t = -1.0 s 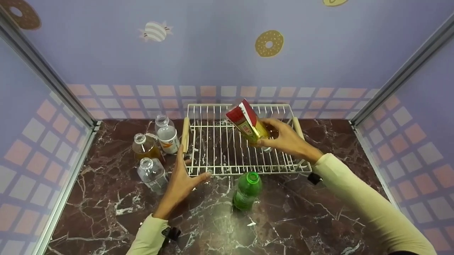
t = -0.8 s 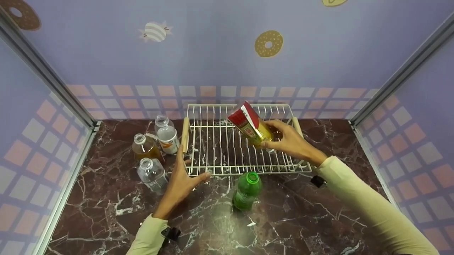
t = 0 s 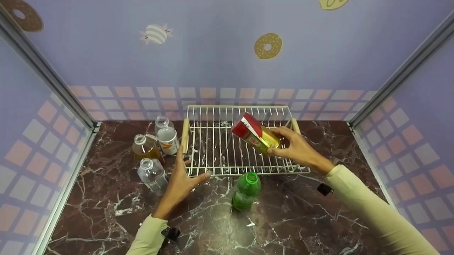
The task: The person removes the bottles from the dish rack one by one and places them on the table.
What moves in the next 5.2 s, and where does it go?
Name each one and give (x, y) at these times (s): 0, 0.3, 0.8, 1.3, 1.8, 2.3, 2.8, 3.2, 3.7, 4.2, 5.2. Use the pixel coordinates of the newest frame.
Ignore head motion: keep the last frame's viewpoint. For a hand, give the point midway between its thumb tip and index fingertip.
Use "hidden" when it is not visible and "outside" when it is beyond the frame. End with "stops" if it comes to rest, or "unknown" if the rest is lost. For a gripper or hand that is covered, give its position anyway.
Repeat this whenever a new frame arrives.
clear bottle with red and yellow label: (259, 135) (259, 138) (260, 141) (254, 144) (245, 149) (238, 156) (234, 162) (228, 169) (209, 184) (205, 190) (210, 192)
left hand: (192, 156) (192, 156) (194, 154) (211, 153) (224, 150) (228, 154) (228, 163) (226, 170) (210, 183) (205, 188) (211, 188)
right hand: (265, 139) (265, 141) (266, 141) (259, 142) (250, 145) (241, 152) (235, 159) (229, 165) (246, 145) (255, 144) (258, 148)

